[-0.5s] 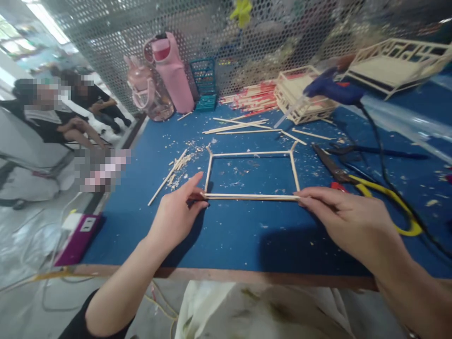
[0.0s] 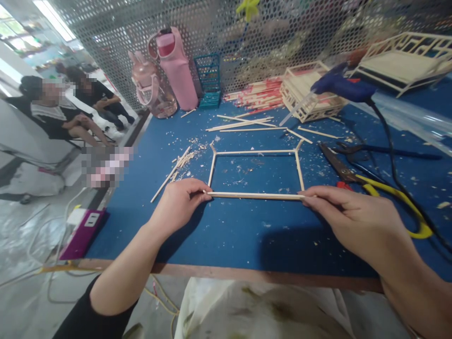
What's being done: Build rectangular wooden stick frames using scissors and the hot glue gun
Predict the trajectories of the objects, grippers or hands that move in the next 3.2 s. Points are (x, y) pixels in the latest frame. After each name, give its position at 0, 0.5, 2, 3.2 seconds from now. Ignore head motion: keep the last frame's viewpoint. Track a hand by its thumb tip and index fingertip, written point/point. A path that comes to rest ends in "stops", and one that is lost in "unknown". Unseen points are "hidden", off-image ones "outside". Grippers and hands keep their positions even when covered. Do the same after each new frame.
left hand: (210, 195)/(213, 196) (208, 193)/(210, 181) (208, 187)/(207, 166) (214, 191)/(207, 170)

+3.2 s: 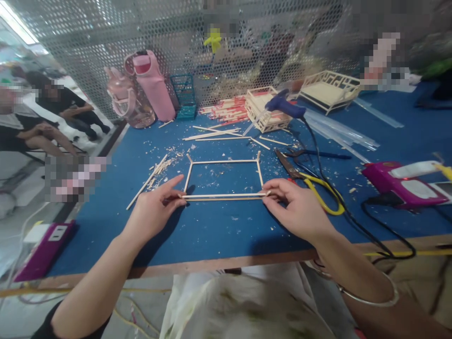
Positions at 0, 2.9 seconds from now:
long wooden stick: (225, 195) (216, 191)
left hand: (188, 195)/(183, 177) (137, 139)/(146, 153)
right hand: (266, 196)/(262, 192) (322, 100)/(306, 94)

